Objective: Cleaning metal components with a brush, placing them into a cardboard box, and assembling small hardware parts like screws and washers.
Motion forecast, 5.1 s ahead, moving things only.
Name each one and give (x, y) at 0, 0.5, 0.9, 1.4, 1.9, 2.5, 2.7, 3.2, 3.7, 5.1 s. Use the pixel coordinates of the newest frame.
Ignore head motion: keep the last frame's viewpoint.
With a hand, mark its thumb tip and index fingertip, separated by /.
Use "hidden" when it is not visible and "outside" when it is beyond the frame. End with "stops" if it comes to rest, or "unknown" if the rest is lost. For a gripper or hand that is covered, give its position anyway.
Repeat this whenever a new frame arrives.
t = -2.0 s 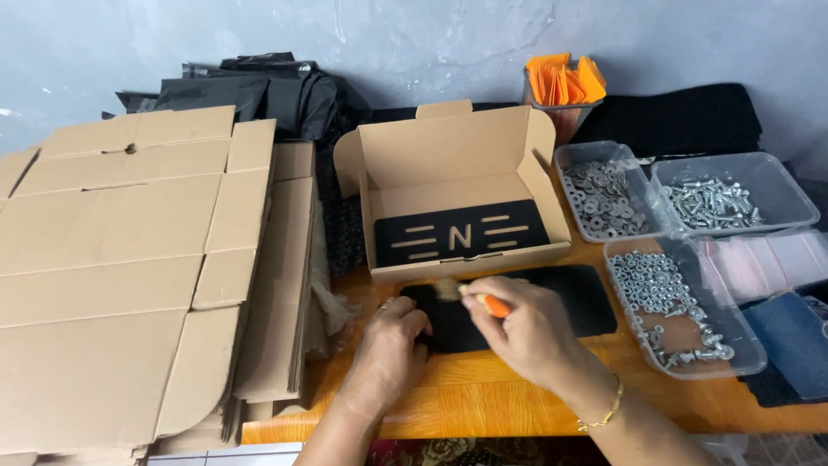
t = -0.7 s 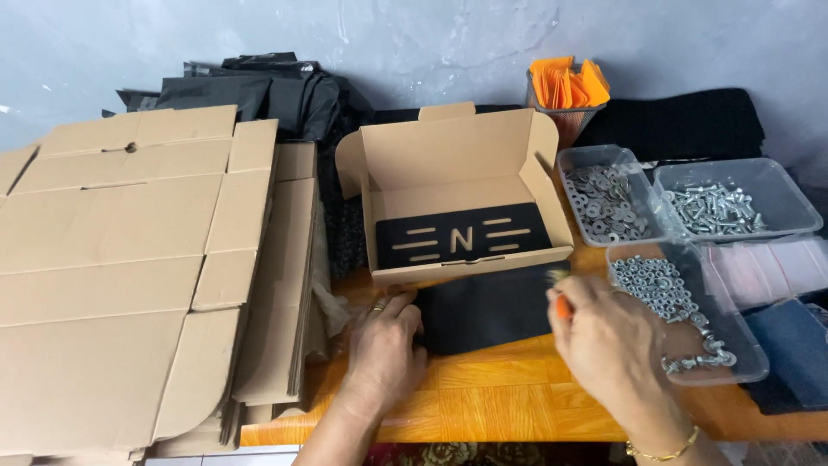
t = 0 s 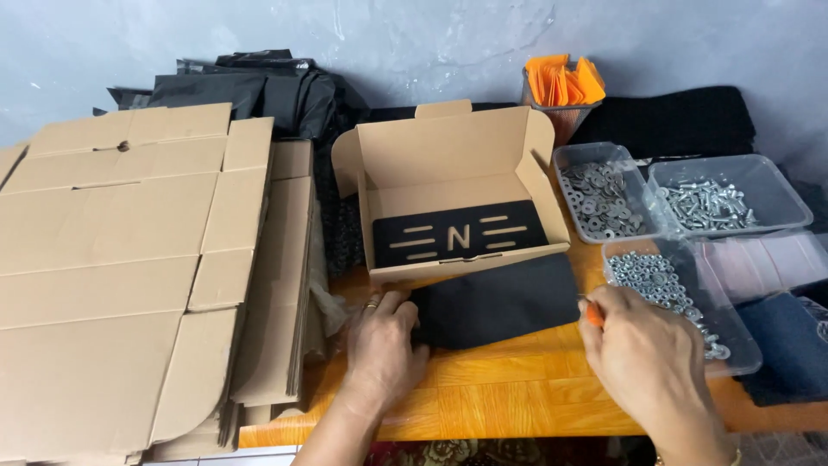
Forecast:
paintbrush with cream and orange handle: (589, 308) (577, 304) (498, 314) (501, 343) (521, 335) (662, 326) (520, 350) (594, 295) (545, 319) (540, 303)
left hand: (418, 348)/(413, 326) (412, 345)/(410, 328) (414, 345)/(409, 325) (402, 347)/(407, 328) (409, 345)/(409, 328) (424, 311)/(412, 306) (425, 318)/(411, 309) (412, 322)/(405, 304) (412, 321)/(405, 306) (411, 317)/(403, 319)
right hand: (586, 311)/(597, 307) (577, 298)/(589, 308) (495, 324)/(499, 328) (495, 357)/(500, 351) (515, 350)/(518, 346) (657, 334)/(663, 317) (518, 374)/(519, 355) (589, 289)/(593, 284) (539, 328)/(545, 322) (530, 310)/(533, 307)

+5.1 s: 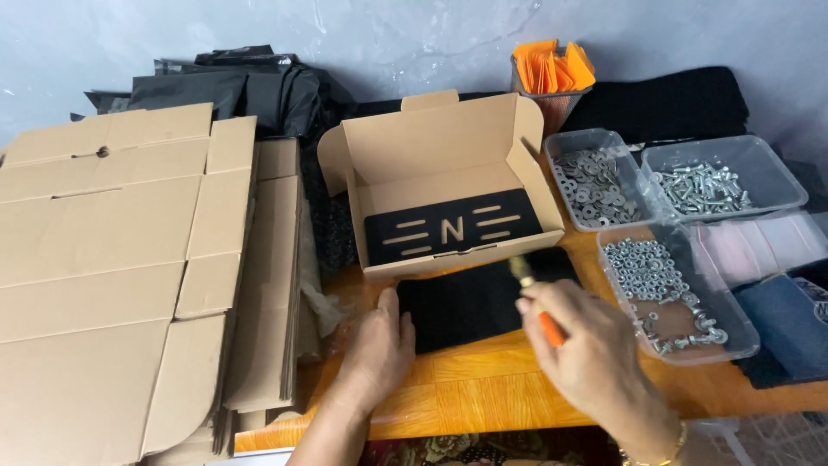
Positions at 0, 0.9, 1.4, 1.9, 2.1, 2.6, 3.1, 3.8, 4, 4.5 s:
paintbrush with cream and orange handle: (536, 298) (592, 306) (571, 297) (575, 294) (532, 311) (567, 305) (566, 304) (584, 309) stops
black rectangular felt pad: (484, 302) (484, 306) (476, 299) (459, 296) (454, 291) (457, 292) (450, 270) (477, 281) (475, 277) (488, 189)
left hand: (407, 315)/(399, 318) (398, 320)/(400, 319) (401, 316)/(390, 315) (371, 306)/(379, 302) (370, 302)/(380, 303) (363, 308)/(371, 312) (346, 309)/(354, 308) (361, 304)/(367, 299) (363, 298)/(370, 289) (373, 206)/(357, 177)
right hand: (526, 304)/(529, 302) (586, 302)/(597, 310) (569, 304)/(573, 306) (568, 292)/(576, 293) (523, 327)/(518, 308) (566, 336)/(555, 296) (544, 351)/(553, 300) (604, 292)/(616, 231) (578, 267)/(573, 243) (579, 184)/(589, 188)

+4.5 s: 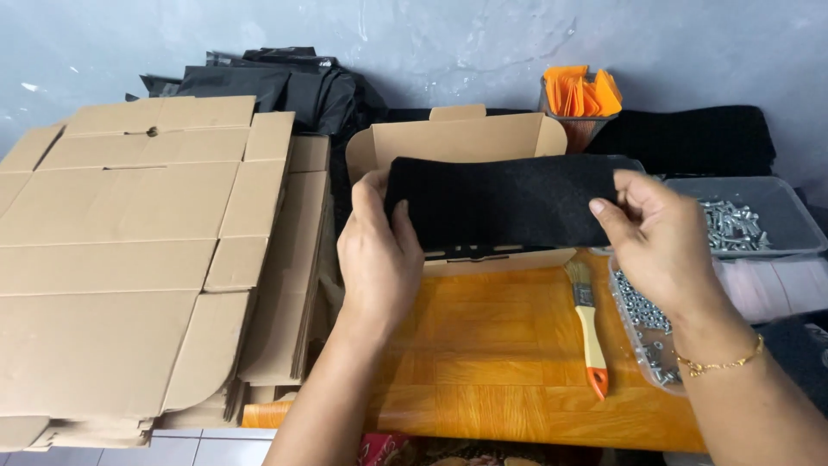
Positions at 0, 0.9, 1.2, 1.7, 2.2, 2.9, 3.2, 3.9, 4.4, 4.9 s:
black rectangular felt pad: (508, 202) (472, 241) (471, 244) (470, 243) (468, 245) stops
left hand: (398, 207)/(386, 179) (396, 262)/(387, 218) (402, 267)/(391, 218) (400, 260)/(387, 225) (398, 261)/(386, 228) (413, 241)/(414, 233) (438, 257)/(438, 241) (438, 264)/(425, 229) stops
right hand: (597, 205)/(607, 210) (528, 230)/(535, 210) (525, 232)/(526, 205) (527, 234)/(520, 207) (530, 245)/(525, 225) (531, 231)/(522, 236) (529, 233)/(517, 238) (521, 264)/(508, 223) (505, 262)/(492, 218) (500, 256)/(488, 218)

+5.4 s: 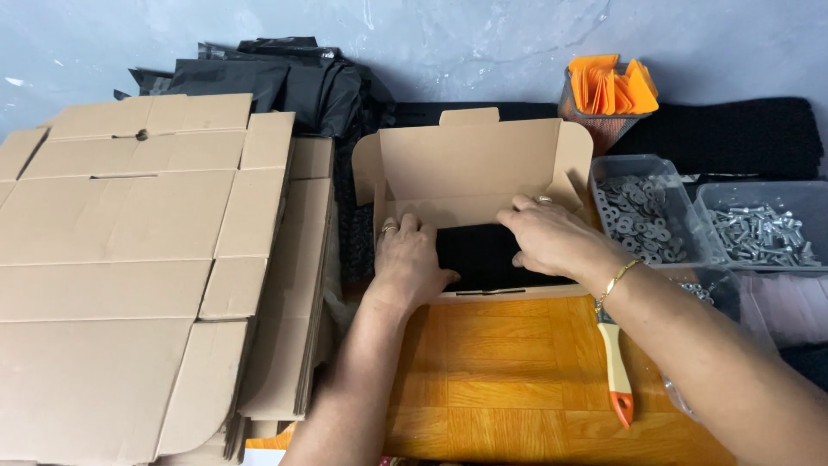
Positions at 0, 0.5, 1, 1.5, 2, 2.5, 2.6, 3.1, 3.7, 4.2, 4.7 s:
left hand: (453, 276)/(430, 239) (464, 283)/(434, 235) (462, 287)/(435, 238) (469, 279)/(434, 238) (459, 269)/(434, 240) (458, 271)/(432, 238) (459, 271)/(433, 238) (457, 271)/(434, 239) (467, 290)/(434, 243) (460, 300)/(434, 245) (460, 297)/(436, 244)
right hand: (514, 263)/(501, 229) (514, 265)/(500, 226) (514, 267)/(502, 226) (511, 283)/(499, 228) (514, 281)/(502, 236) (511, 278)/(504, 237) (508, 271)/(505, 228) (491, 281)/(496, 280) (513, 278)/(521, 271) (534, 287)/(528, 272) (512, 267)/(503, 253)

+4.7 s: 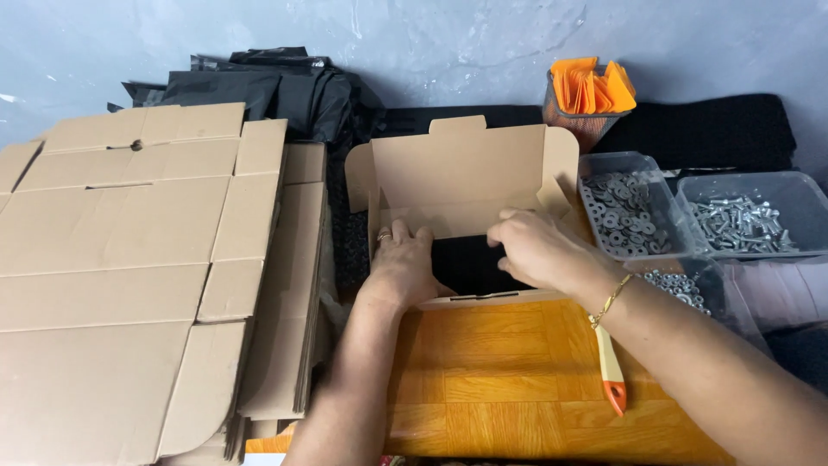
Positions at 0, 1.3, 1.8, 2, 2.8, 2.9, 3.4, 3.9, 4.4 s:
black rectangular felt pad: (470, 265) (467, 265) (472, 267) (467, 260) (468, 261) (468, 261) (470, 266) (473, 269) (490, 274)
left hand: (452, 296)/(427, 245) (498, 284)/(423, 281) (456, 261)/(432, 261) (492, 266)/(461, 300) (491, 268)/(461, 314) (489, 273)/(457, 317) (480, 286)/(450, 304) (495, 318)/(458, 298) (466, 308)/(459, 305)
right hand: (502, 265)/(493, 252) (495, 271)/(502, 267) (494, 275)/(501, 265) (496, 274)/(500, 265) (492, 278)/(500, 270) (486, 274)/(503, 268) (535, 281)/(529, 275) (529, 266)/(531, 258) (527, 310)/(534, 305)

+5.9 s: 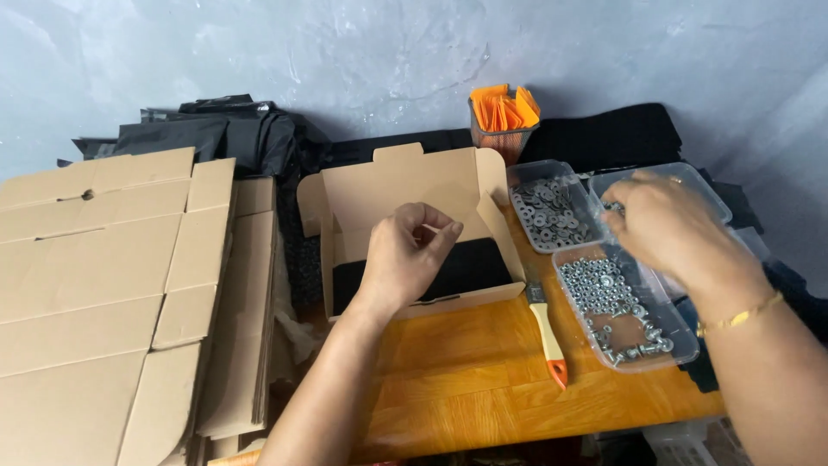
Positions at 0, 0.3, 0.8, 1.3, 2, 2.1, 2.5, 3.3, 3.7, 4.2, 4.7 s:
small silver screw: hidden hidden hidden hidden (468, 218) (463, 213) (452, 207) (457, 211) (473, 220) (494, 233) (498, 235)
flat metal washer: hidden hidden hidden hidden hidden hidden hidden hidden (534, 213) (516, 227) (499, 228)
left hand: (458, 226)/(451, 236) (470, 197)/(470, 205) (461, 217)/(463, 222) (454, 214)/(456, 219) (459, 223)/(465, 221) (454, 221)/(460, 217) (449, 214)/(452, 207) (455, 215)/(454, 211) (463, 228)/(466, 222) (485, 245)/(485, 237) (489, 250)/(489, 240)
right hand: (602, 226)/(608, 205) (649, 201)/(644, 209) (616, 199)/(625, 200) (631, 189)/(643, 200) (475, 225)/(466, 209) (499, 209)/(492, 199) (545, 228)/(551, 220) (551, 207)/(545, 201) (541, 216)/(536, 213) (515, 240)/(527, 232) (501, 236)/(507, 235)

